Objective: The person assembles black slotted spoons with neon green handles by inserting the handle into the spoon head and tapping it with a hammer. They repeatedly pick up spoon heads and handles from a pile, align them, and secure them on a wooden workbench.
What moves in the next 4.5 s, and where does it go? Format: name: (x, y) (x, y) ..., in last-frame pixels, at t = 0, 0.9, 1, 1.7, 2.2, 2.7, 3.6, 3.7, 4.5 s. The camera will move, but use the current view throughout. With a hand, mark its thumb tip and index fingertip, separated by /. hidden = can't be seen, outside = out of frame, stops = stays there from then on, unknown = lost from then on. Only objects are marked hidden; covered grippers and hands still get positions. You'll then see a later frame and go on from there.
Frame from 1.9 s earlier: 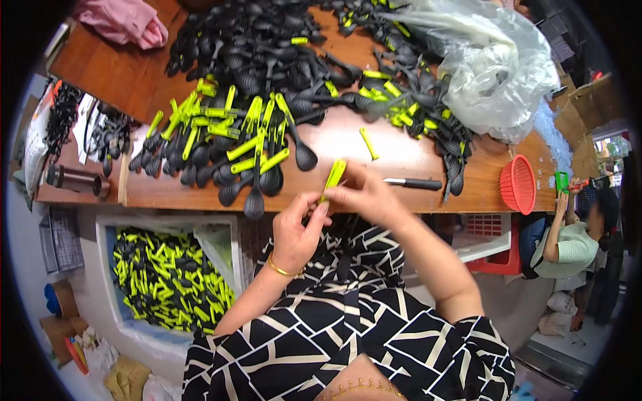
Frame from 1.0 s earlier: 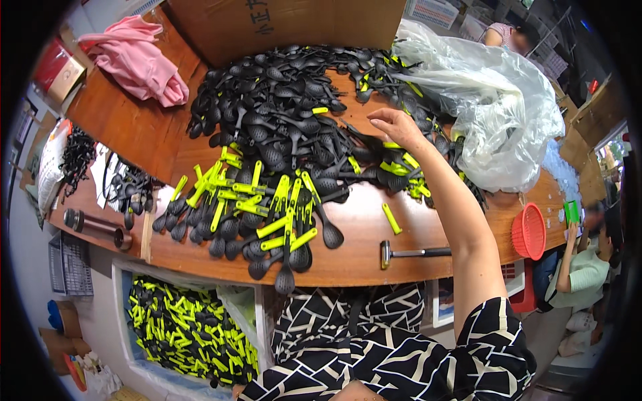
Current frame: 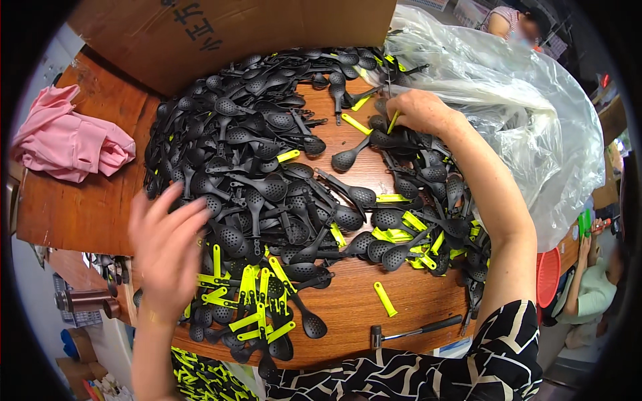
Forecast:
bunch of neon green handles: hidden hidden hidden hidden (344, 143) (304, 134) hidden hidden hidden
small bunch of neon green handles: hidden hidden hidden hidden hidden hidden (351, 77) (357, 73) (367, 111)
left hand: (185, 236)/(193, 219) (318, 133)/(324, 124) (331, 133)/(341, 122) (365, 177)/(376, 167) (341, 136)/(346, 131) (301, 117)/(309, 108) (313, 93)/(323, 83) (314, 92)/(324, 80) (312, 120)/(316, 119)
right hand: (394, 126)/(393, 117) (374, 107)/(366, 100) (374, 103)/(363, 89) (389, 75)/(382, 72) (357, 90)/(354, 85) (369, 64)/(374, 57) (347, 83)/(340, 85) (351, 85)/(344, 91) (368, 125)/(372, 112)

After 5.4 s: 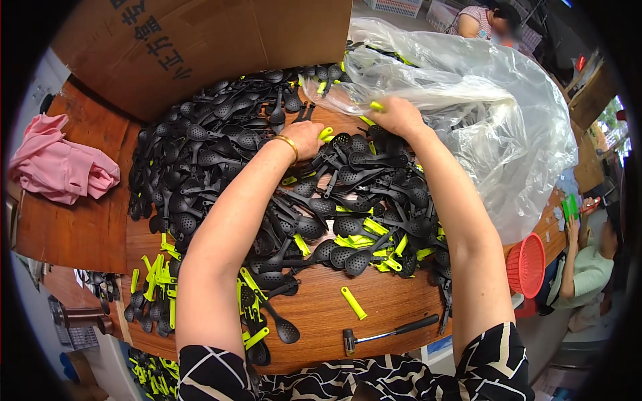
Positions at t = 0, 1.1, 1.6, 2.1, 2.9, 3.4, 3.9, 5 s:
bunch of neon green handles: (325, 134) (297, 126) (286, 129) (275, 132) (268, 136) (273, 141) (249, 201) (344, 314)
small bunch of neon green handles: (373, 110) (363, 107) (336, 78) (320, 88) (305, 91) (337, 139) (332, 139) (429, 284)
left hand: (320, 145)/(316, 137) (300, 135)/(293, 144) (298, 133)/(290, 148) (287, 135)/(279, 156) (281, 138)/(275, 156) (286, 145)/(280, 167) (266, 210)/(263, 230) (332, 326)/(320, 297)
right hand: (373, 115)/(378, 113) (368, 121)/(376, 114) (336, 85)/(339, 80) (327, 75)/(316, 67) (311, 80)/(309, 76) (351, 141)/(331, 138) (340, 144)/(335, 140) (403, 282)/(396, 272)

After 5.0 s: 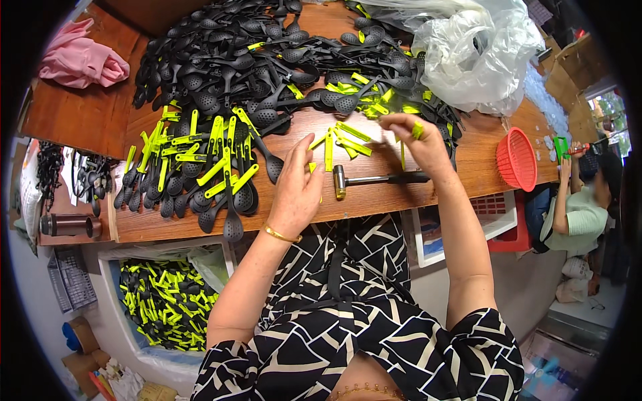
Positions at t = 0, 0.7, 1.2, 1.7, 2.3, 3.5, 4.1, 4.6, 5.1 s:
black slotted spoon with green handle: (262, 146) (262, 146) (274, 133) (307, 170) (297, 174) (307, 231) (295, 236) (297, 236) (217, 287)
small hammer with black grip: (379, 179) (379, 179) (379, 179) (379, 179) (379, 179) (379, 179) (346, 193) (331, 213) (373, 161)
small bunch of neon green handles: (416, 130) (389, 134) (394, 134) stops
neon green handle piece: hidden hidden (378, 138) (333, 147) (341, 150) (313, 203) (293, 206) (296, 208) (217, 271)
left hand: (321, 168)/(311, 139) (244, 171)/(243, 158) (282, 145)/(273, 139) (310, 173)/(317, 160) (296, 179)/(309, 160) (311, 226)/(312, 222) (296, 229)/(310, 234) (298, 230)/(308, 228) (220, 288)/(217, 282)
right hand: (390, 124)/(383, 116) (377, 137)/(370, 127) (378, 143)/(380, 136) (341, 153)/(333, 139) (355, 148)/(349, 139) (327, 198)/(322, 154) (365, 197)/(355, 186) (353, 211)/(332, 203) (390, 161)/(381, 151)

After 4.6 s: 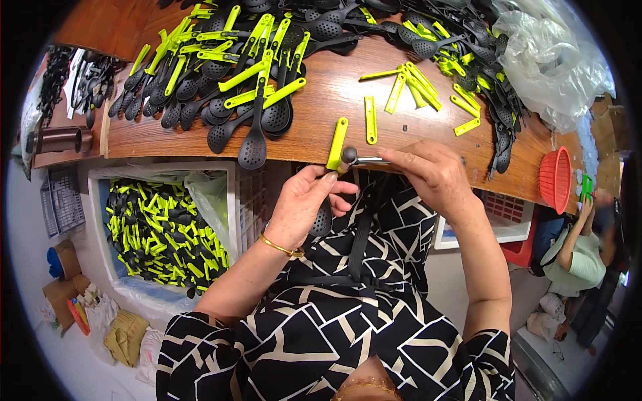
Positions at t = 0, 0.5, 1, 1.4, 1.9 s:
black slotted spoon with green handle: (330, 177) (212, 219) hidden hidden hidden
black slotted spoon with green handle: (257, 118) (257, 118) (263, 110) (322, 185) (332, 183)
small hammer with black grip: (386, 160) (448, 117) (459, 125) stops
neon green handle piece: (337, 143) (215, 201) hidden hidden hidden
left hand: (334, 171)/(344, 171) (215, 221)/(213, 214) (219, 180)/(211, 166) (321, 183)/(334, 169) (337, 183)/(338, 171)
right hand: (405, 167)/(386, 149) (458, 125)/(453, 110) (279, 85)/(263, 79) (347, 179)/(328, 164) (402, 96)/(394, 90)

